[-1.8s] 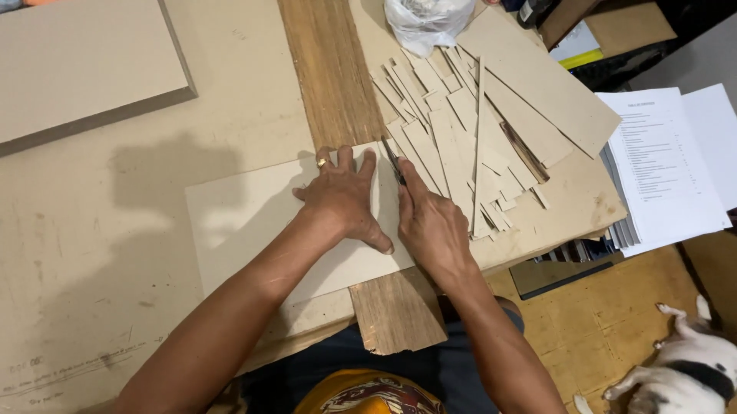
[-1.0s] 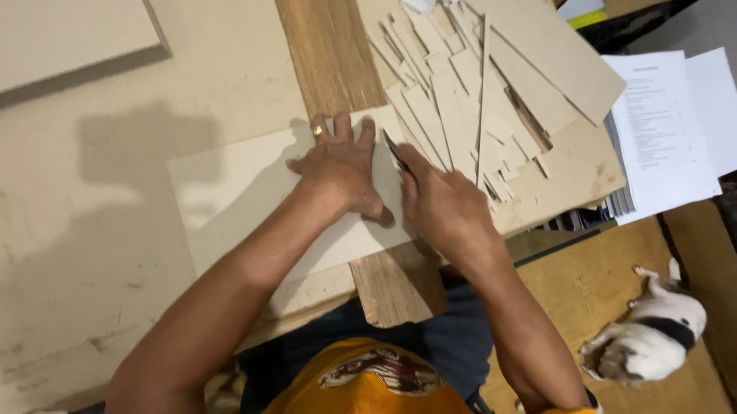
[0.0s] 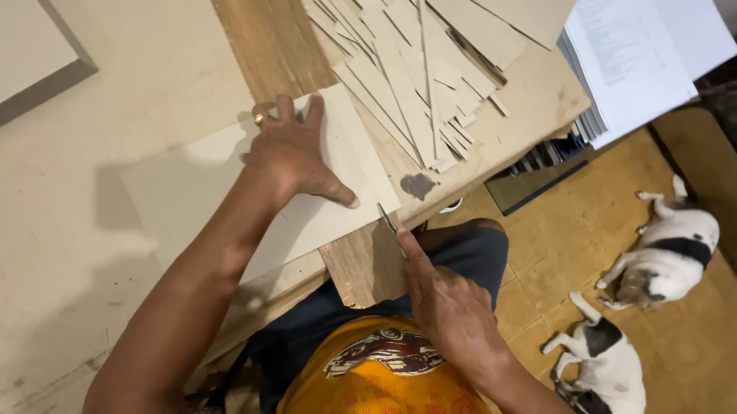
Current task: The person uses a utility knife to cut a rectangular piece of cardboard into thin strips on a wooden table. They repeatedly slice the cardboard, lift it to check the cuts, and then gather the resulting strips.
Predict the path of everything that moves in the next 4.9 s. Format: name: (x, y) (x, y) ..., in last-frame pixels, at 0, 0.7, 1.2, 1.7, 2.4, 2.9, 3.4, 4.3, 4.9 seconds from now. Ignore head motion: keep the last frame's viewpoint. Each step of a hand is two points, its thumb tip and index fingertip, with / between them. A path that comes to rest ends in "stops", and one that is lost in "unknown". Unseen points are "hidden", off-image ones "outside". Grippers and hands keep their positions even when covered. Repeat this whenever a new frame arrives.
utility knife: (393, 230) (403, 251) (441, 264) (426, 226) (328, 92) (314, 85) (384, 198) (345, 98) (312, 83)
cardboard template marked SAMPLE: (259, 190) (260, 193) (260, 194) (244, 171) (230, 173) (231, 171) (240, 170) (238, 173) (232, 175)
left hand: (357, 208)/(316, 95) (354, 213)/(314, 97) (353, 214)/(318, 102) (337, 182)/(296, 80) (328, 179)/(291, 80) (324, 179)/(291, 77) (340, 181)/(292, 71) (331, 178)/(291, 79) (334, 183)/(292, 81)
right hand: (414, 277)/(406, 228) (419, 293)/(414, 244) (411, 286)/(442, 251) (404, 249)/(431, 207) (342, 113)/(335, 83) (322, 101)/(315, 74) (400, 230)/(394, 193) (367, 135)/(360, 97) (318, 102)/(313, 74)

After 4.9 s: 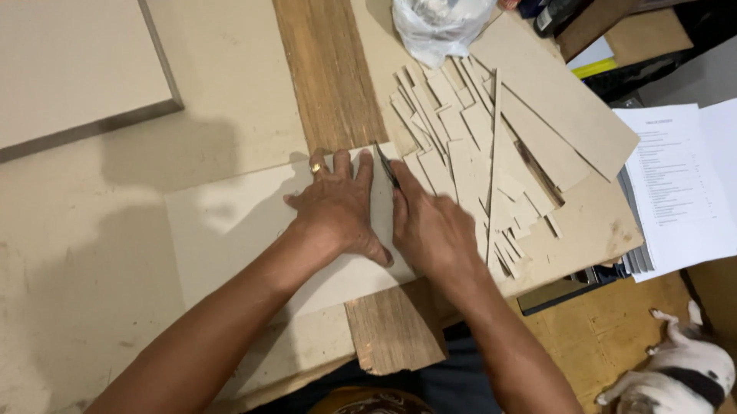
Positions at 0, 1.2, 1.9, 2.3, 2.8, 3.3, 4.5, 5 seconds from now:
utility knife: (389, 173) (421, 322) (435, 268) (475, 275) (461, 344) (474, 261) (404, 203) (438, 237)
cardboard template marked SAMPLE: (288, 239) (293, 247) (297, 245) (295, 244) (295, 240) (304, 237) (293, 234) (300, 230)
left hand: (386, 273)/(366, 160) (390, 286)/(377, 161) (389, 289)/(376, 165) (389, 289)/(376, 161) (388, 281)/(372, 166) (392, 267)/(369, 150) (390, 266)/(369, 156) (398, 266)/(373, 144)
right hand: (393, 193)/(390, 162) (428, 367)/(433, 317) (442, 294)/(445, 259) (471, 301)/(487, 262) (423, 361)/(437, 358) (465, 284)/(480, 241) (416, 230)/(411, 196) (447, 274)/(444, 225)

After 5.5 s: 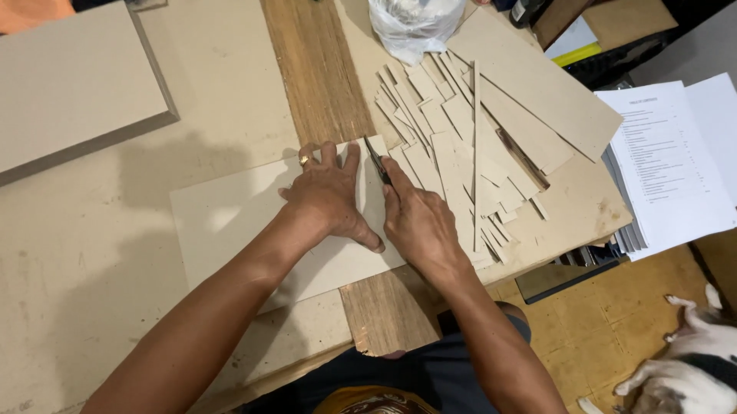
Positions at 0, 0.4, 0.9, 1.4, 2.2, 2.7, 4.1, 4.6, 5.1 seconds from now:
utility knife: (380, 168) (384, 182) (426, 282) (415, 237) (475, 210) (485, 211) stops
cardboard template marked SAMPLE: (288, 230) (287, 231) (289, 234) (285, 231) (293, 231) (281, 236) (281, 240) (50, 326) (119, 296)
plain cardboard sheet: hidden hidden (393, 202) hidden hidden hidden hidden hidden (65, 223)
left hand: (377, 257)/(351, 150) (379, 258)/(352, 150) (383, 255)/(353, 144) (381, 258)/(352, 151) (335, 234)/(325, 165) (217, 287)/(177, 252) (213, 254)/(168, 214) (46, 349)/outside (4, 342)/outside
right hand: (391, 191)/(386, 161) (392, 202)/(389, 174) (446, 316)/(432, 276) (427, 269)/(422, 235) (479, 239)/(486, 213) (390, 250)/(390, 220) (385, 250)/(415, 207) (135, 368)/(114, 296) (177, 298)/(279, 203)

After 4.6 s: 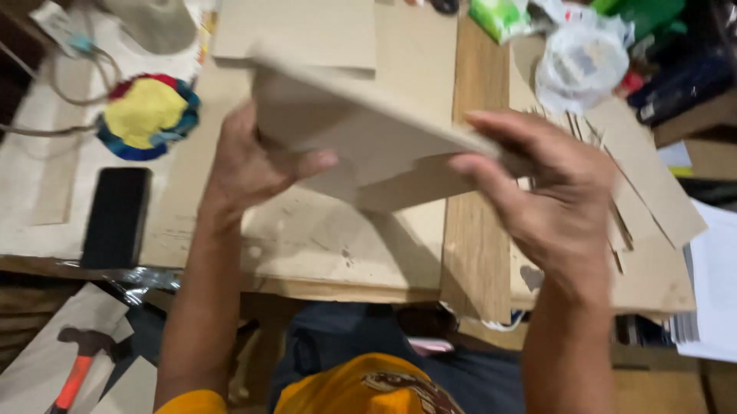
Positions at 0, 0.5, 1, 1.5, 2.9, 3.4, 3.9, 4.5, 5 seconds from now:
cardboard template marked SAMPLE: (374, 138) (359, 157) (359, 153) (377, 161) (359, 164) (362, 158) (380, 179) (383, 212) (366, 209)
plain cardboard sheet: hidden (367, 92) (368, 90) (388, 105) (370, 102) (375, 99) hidden hidden hidden
left hand: (331, 160)/(308, 100) (312, 143)/(296, 116) (314, 143)/(301, 124) (322, 161)/(312, 140) (315, 155)/(248, 108) (324, 154)/(251, 103) (330, 166)/(273, 116) (337, 198)/(282, 139) (371, 171)/(382, 100)
right hand: (459, 167)/(473, 122) (408, 171)/(459, 154) (423, 175)/(421, 170) (420, 179)/(447, 201) (444, 182)/(463, 142) (456, 170)/(464, 197) (457, 178)/(461, 204) (465, 201)/(453, 199) (443, 237)/(487, 197)

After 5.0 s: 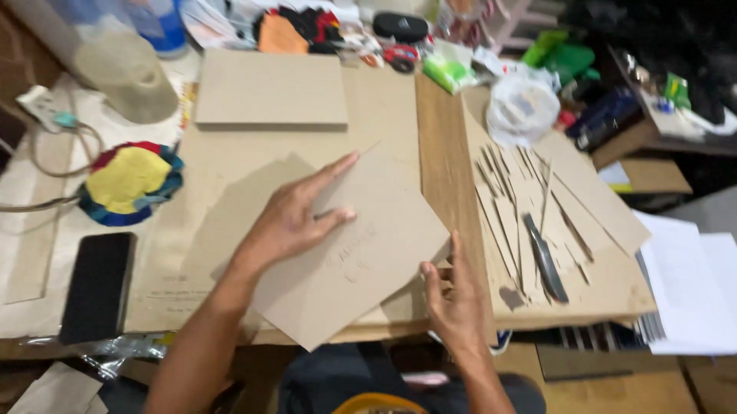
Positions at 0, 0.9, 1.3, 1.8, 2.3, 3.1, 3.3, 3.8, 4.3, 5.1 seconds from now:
utility knife: (544, 261) (544, 261) (544, 261) (544, 261) (544, 261) (544, 261) (544, 261) (544, 261) (544, 261) (596, 212)
cardboard template marked SAMPLE: (349, 251) (386, 240) (333, 69) (394, 162) (420, 218) (428, 217) (430, 216) (430, 237) (301, 331) (377, 170)
plain cardboard sheet: hidden outside outside outside outside outside outside outside (239, 259) (395, 191)
left hand: (351, 216)/(355, 154) (242, 221)/(219, 195) (266, 257)/(246, 236) (140, 356)/(142, 359) outside outside outside outside (272, 170)/(283, 149) (550, 274)/(552, 211)
right hand: (423, 269)/(458, 228) (468, 272)/(474, 285) (429, 110)/(421, 104) (470, 191)/(471, 188) (497, 246)/(492, 252) unknown

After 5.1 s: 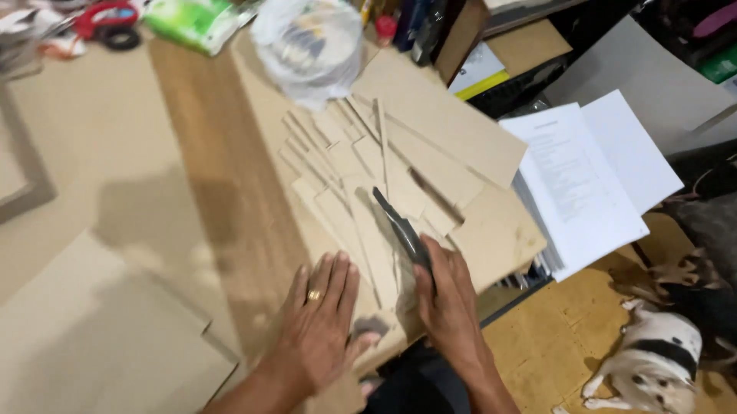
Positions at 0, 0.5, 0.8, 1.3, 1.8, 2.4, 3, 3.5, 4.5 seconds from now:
utility knife: (407, 236) (502, 254) (520, 170) (505, 183) (543, 185) stops
bunch of thin cardboard strips: (351, 195) (366, 204) (352, 198) (348, 193) (348, 203) (338, 189) (340, 201) (337, 206) (327, 209)
wide cardboard offcut: (443, 121) (443, 121) (426, 135) (431, 168) (444, 184) (444, 184) (449, 180) (445, 166) (445, 166)
left hand: (377, 333)/(355, 266) (387, 297)/(375, 243) (389, 246)/(335, 209) (388, 223)/(309, 192) (375, 233)/(308, 220) (349, 217)/(306, 225) (354, 228)/(299, 208) (343, 230)/(302, 222) (334, 230)/(300, 225)
right hand: (419, 269)/(425, 235) (515, 268)/(511, 246) (499, 174)/(499, 165) (491, 200)/(492, 179) (531, 204)/(549, 191) (343, 220)/(340, 210) (418, 206)/(420, 184) (394, 212)/(393, 190) (325, 198)/(349, 177)

